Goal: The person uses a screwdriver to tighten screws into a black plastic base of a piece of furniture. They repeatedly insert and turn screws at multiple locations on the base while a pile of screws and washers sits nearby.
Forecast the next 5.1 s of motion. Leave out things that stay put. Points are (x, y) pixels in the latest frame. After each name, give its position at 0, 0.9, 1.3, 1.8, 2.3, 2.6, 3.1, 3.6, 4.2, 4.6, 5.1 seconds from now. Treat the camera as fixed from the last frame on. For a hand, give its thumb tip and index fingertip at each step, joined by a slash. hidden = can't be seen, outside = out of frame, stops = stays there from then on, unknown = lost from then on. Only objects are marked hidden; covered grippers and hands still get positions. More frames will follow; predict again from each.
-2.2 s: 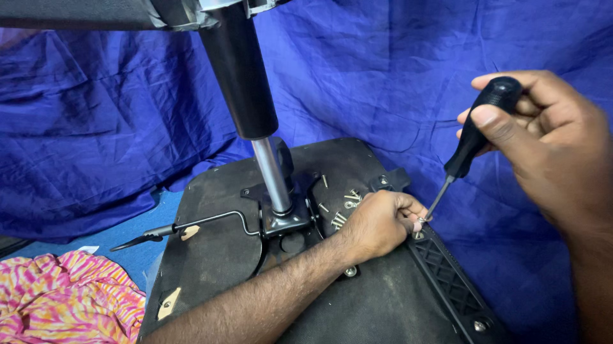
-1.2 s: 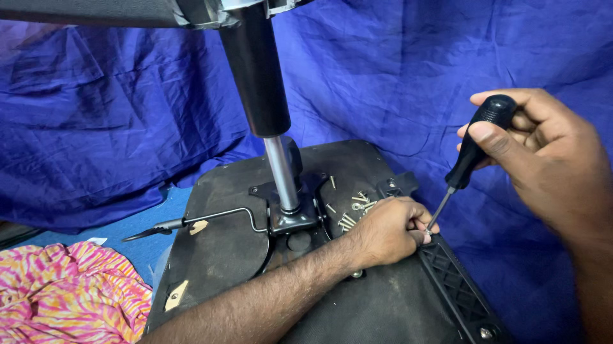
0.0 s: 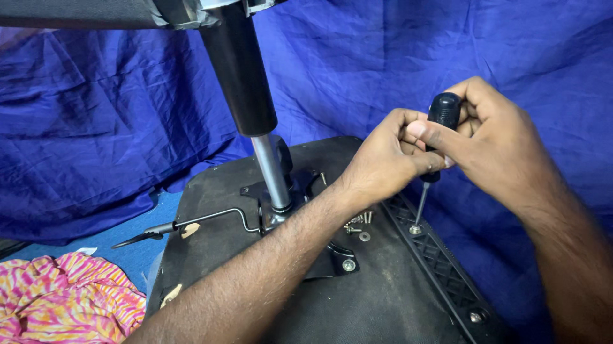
left hand: (445, 159)/(429, 127) (441, 150)/(404, 93) (416, 140)/(416, 106) (445, 149)/(419, 114) (421, 135)/(436, 128) (444, 144)/(416, 118) (426, 133)/(436, 121) (448, 142)/(434, 121) (448, 146)/(420, 123) (439, 136)/(442, 123) (457, 149)/(426, 113)
right hand: (422, 130)/(445, 123) (421, 121)/(444, 92) (449, 98)/(424, 82) (431, 114)/(436, 92) (446, 107)/(417, 88) (430, 114)/(433, 91) (459, 104)/(429, 92) (442, 103)/(432, 86) (430, 116)/(433, 93) (458, 101)/(428, 81) (427, 117)/(432, 99)

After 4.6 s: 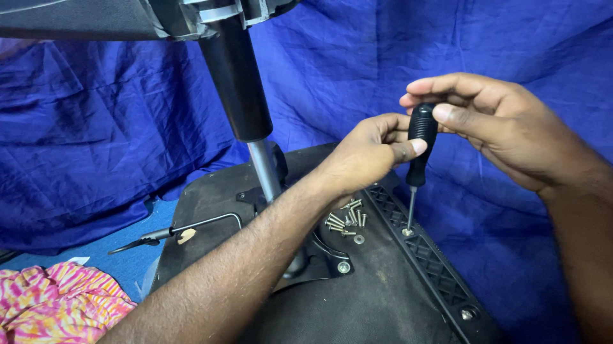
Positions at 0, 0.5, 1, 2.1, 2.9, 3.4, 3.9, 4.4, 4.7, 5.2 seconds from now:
left hand: (427, 144)/(430, 132) (444, 157)/(415, 123) (422, 142)/(432, 129) (415, 141)/(415, 120) (416, 138)/(428, 143) (442, 156)/(415, 139) (421, 150)/(427, 150) (439, 163)/(412, 144) (420, 154)/(416, 140) (441, 163)/(409, 112)
right hand: (442, 112)/(415, 94) (415, 127)/(420, 110) (442, 118)/(418, 104) (429, 124)/(421, 104) (441, 116)/(420, 103) (420, 120)/(423, 105) (442, 123)/(420, 108) (420, 126)/(416, 109) (444, 126)/(413, 114) (421, 131)/(426, 117)

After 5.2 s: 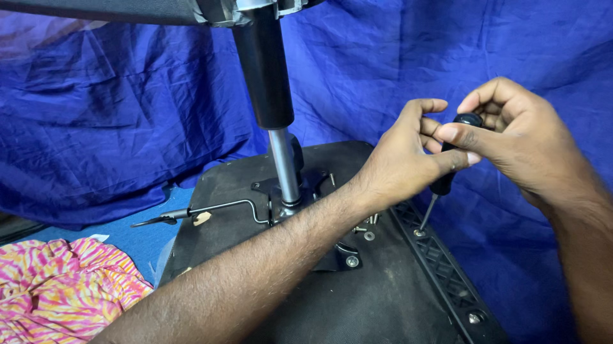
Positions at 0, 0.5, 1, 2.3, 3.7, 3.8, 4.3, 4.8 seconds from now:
left hand: (473, 160)/(440, 106) (447, 138)/(452, 120) (470, 156)/(444, 111) (451, 149)/(450, 127) (473, 158)/(436, 104) (468, 156)/(434, 108) (452, 146)/(441, 116) (473, 160)/(440, 106)
right hand: (452, 126)/(459, 111) (485, 118)/(455, 104) (458, 123)/(466, 110) (487, 129)/(457, 115) (455, 127)/(468, 117) (458, 119)/(464, 111) (475, 127)/(463, 107) (457, 127)/(469, 113)

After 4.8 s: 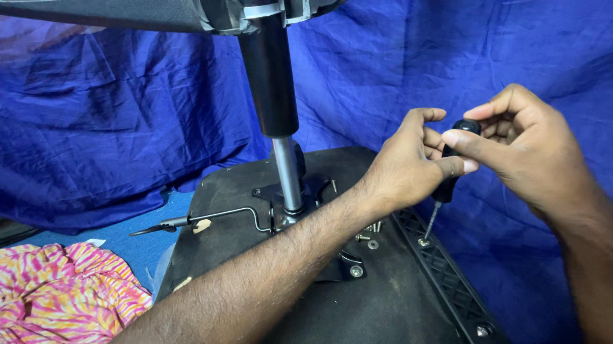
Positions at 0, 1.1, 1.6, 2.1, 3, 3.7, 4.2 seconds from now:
black-handled screwdriver: (447, 179) (444, 181) (445, 180) (442, 179) (442, 175) (446, 172) (444, 159)
left hand: (474, 166)/(441, 113) (464, 168)/(437, 118) (452, 158)/(445, 123) (472, 176)/(443, 128) (450, 157)/(440, 123) (465, 160)/(444, 111) (453, 143)/(442, 111)
right hand: (458, 133)/(470, 120) (451, 144)/(469, 127) (472, 139)/(447, 118) (453, 147)/(448, 120) (466, 136)/(447, 113) (445, 133)/(456, 113) (471, 121)/(448, 98)

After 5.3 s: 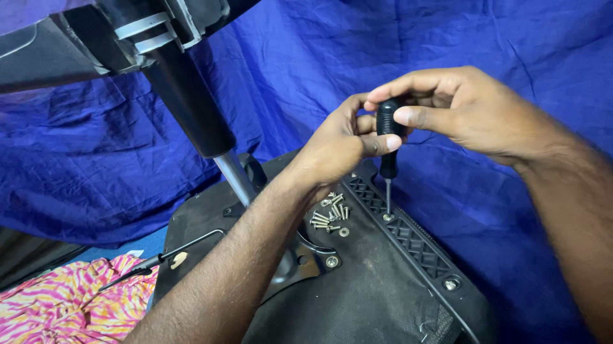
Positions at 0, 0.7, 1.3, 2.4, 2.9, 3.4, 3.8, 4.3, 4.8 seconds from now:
black-handled screwdriver: (389, 156) (399, 154) (405, 154) (408, 174) (407, 173) (400, 172) (404, 170) (398, 173) (408, 175)
left hand: (394, 139)/(385, 104) (401, 135)/(385, 93) (417, 141)/(389, 91) (408, 153)/(404, 105) (418, 164)/(407, 124) (399, 153)/(398, 131) (418, 163)/(392, 132) (400, 153)/(399, 137) (426, 173)/(399, 133)
right hand: (399, 119)/(373, 104) (390, 115)/(397, 94) (405, 111)/(398, 89) (409, 136)/(388, 114) (399, 135)/(405, 114) (410, 129)/(392, 111) (407, 125)/(417, 107) (418, 125)/(397, 108) (414, 135)/(420, 108)

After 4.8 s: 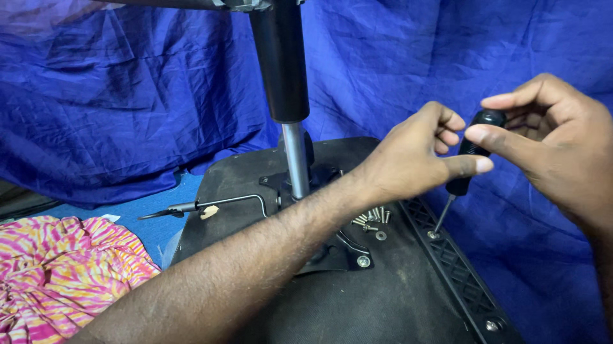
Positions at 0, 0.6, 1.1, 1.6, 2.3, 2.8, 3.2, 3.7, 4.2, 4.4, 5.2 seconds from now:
left hand: (487, 169)/(458, 128) (487, 148)/(490, 131) (513, 167)/(477, 130) (486, 147)/(470, 125) (503, 161)/(466, 99) (469, 143)/(467, 112) (504, 159)/(464, 96) (473, 143)/(464, 108) (499, 153)/(467, 102) (491, 154)/(463, 105) (498, 156)/(456, 102)
right hand: (479, 131)/(489, 106) (511, 121)/(482, 107) (494, 123)/(497, 98) (500, 120)/(488, 103) (485, 115)/(504, 101) (509, 120)/(480, 101) (487, 121)/(495, 102) (512, 115)/(487, 97) (479, 119)/(489, 104) (476, 116)/(496, 104) (481, 116)/(489, 102)

